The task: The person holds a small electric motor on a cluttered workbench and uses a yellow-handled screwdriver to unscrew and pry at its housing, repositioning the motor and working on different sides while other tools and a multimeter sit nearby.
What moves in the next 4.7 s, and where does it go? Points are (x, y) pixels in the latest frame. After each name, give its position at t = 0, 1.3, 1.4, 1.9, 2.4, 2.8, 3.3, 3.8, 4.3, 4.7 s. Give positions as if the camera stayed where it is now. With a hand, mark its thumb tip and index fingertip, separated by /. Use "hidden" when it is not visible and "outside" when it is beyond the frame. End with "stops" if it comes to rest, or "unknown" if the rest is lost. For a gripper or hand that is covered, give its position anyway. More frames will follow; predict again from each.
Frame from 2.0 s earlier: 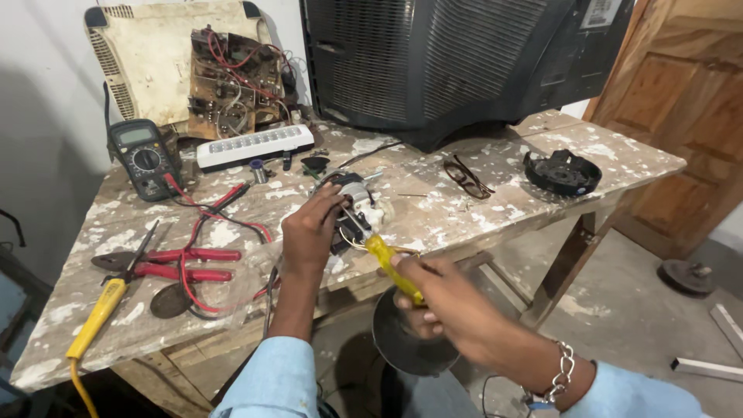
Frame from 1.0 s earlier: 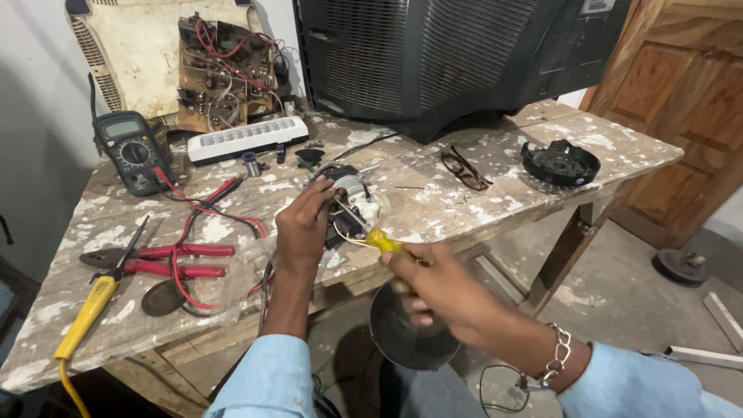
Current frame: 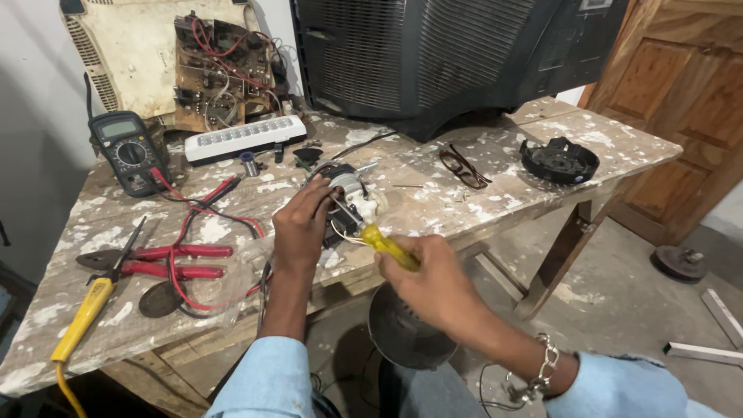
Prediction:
yellow-handled screwdriver: (375, 237) (382, 235) (378, 238) (364, 220) (385, 233) (394, 217) (385, 239) stops
left hand: (328, 198)/(329, 186) (321, 204)/(332, 187) (319, 206)/(331, 187) (328, 199)/(330, 186) (338, 197)/(310, 164) (337, 195)/(315, 164) (339, 192)/(312, 161) (337, 193)/(309, 163) stops
right hand: (378, 258)/(381, 257) (393, 256)/(402, 228) (382, 247)/(381, 263) (409, 269)/(381, 219) (391, 257)/(389, 218) (394, 235)/(395, 217) (395, 265)/(396, 239) stops

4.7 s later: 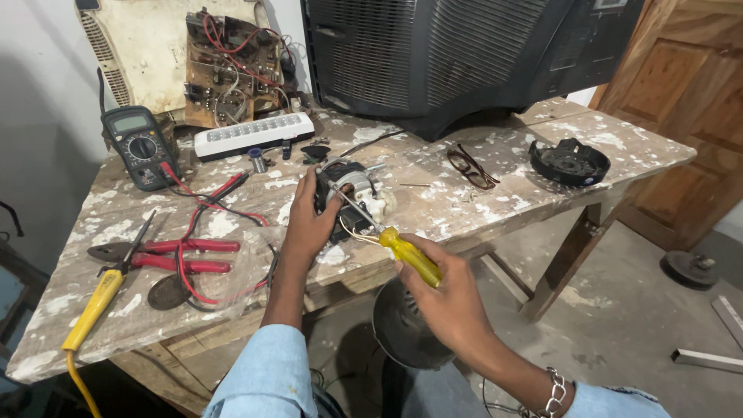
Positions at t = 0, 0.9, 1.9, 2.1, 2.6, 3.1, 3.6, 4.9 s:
yellow-handled screwdriver: (390, 239) (374, 240) (377, 221) (381, 219) (380, 229) (383, 233) (386, 229) (400, 222)
left hand: (342, 192)/(316, 163) (346, 190)/(323, 161) (344, 192)/(318, 161) (348, 188)/(315, 159) (338, 200)/(343, 187) (343, 194)/(338, 174) (343, 195)/(320, 163) (348, 201)/(356, 185)
right hand: (400, 266)/(401, 239) (372, 243)/(364, 263) (403, 246)/(383, 216) (398, 235)/(383, 213) (414, 257)/(362, 220) (396, 245)/(390, 250) (396, 238)/(395, 253) (411, 256)/(390, 212)

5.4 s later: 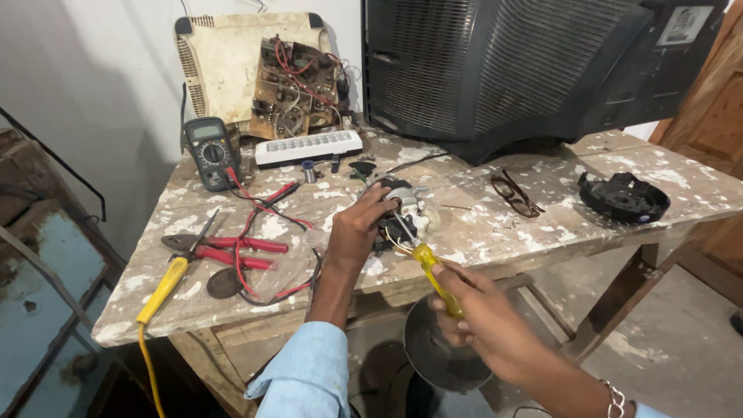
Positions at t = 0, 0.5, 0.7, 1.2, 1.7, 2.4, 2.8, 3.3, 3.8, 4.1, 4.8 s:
yellow-handled screwdriver: (425, 258) (430, 248) (432, 245) (428, 244) (430, 244) (429, 246) (429, 249) (434, 245) (423, 261) (428, 250) (432, 240)
left hand: (378, 218)/(394, 200) (390, 208)/(379, 174) (389, 206)/(378, 173) (387, 208)/(370, 175) (382, 212)/(386, 202) (388, 209)/(367, 183) (386, 208)/(365, 181) (390, 215)/(394, 199) (383, 213)/(389, 202) (387, 208)/(366, 170) (386, 210)/(362, 183)
right hand: (434, 269)/(424, 275) (444, 263)/(438, 276) (443, 261)/(436, 256) (466, 265)/(435, 231) (436, 265)/(435, 227) (440, 258)/(429, 271) (463, 287)/(429, 241) (460, 283)/(429, 238) (431, 281)/(437, 276) (443, 256)/(442, 278) (464, 271)/(428, 236)

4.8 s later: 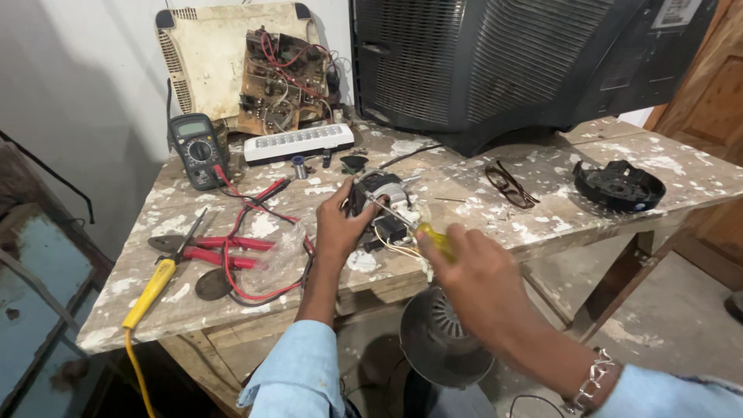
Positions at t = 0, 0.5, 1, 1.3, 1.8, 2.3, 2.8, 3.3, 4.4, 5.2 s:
yellow-handled screwdriver: (426, 233) (423, 241) (387, 278) (391, 277) (450, 238) (434, 175) (425, 181) (426, 182) (418, 184) (417, 186)
left hand: (380, 204)/(355, 178) (379, 206)/(379, 197) (374, 204)/(376, 196) (373, 206)/(372, 201) (377, 213)/(380, 190) (361, 213)/(373, 202) (348, 215)/(376, 201) (357, 214)/(368, 195) (350, 207)/(372, 203) (356, 212)/(365, 204)
right hand: (459, 264)/(422, 230) (432, 275)/(417, 239) (406, 281)/(405, 316) (392, 299)/(388, 315) (454, 263)/(442, 277) (431, 195)/(431, 209) (425, 202)/(423, 213) (426, 203)/(424, 213) (418, 205)/(418, 215) (417, 205)/(418, 216)

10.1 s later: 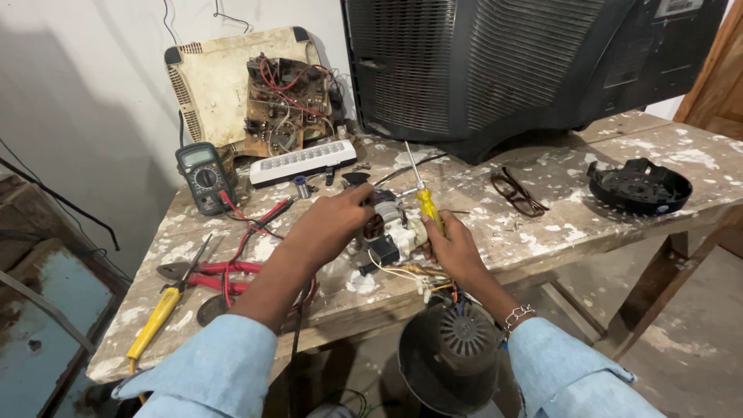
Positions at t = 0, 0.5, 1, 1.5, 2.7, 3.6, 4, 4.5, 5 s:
left hand: (355, 222)/(363, 218) (356, 229)/(359, 230) (351, 229)/(360, 209) (359, 220)/(369, 222) (372, 212)/(376, 207) (361, 229)/(372, 227) (358, 237)/(371, 225) (360, 237)/(374, 226) (360, 237)/(361, 220)

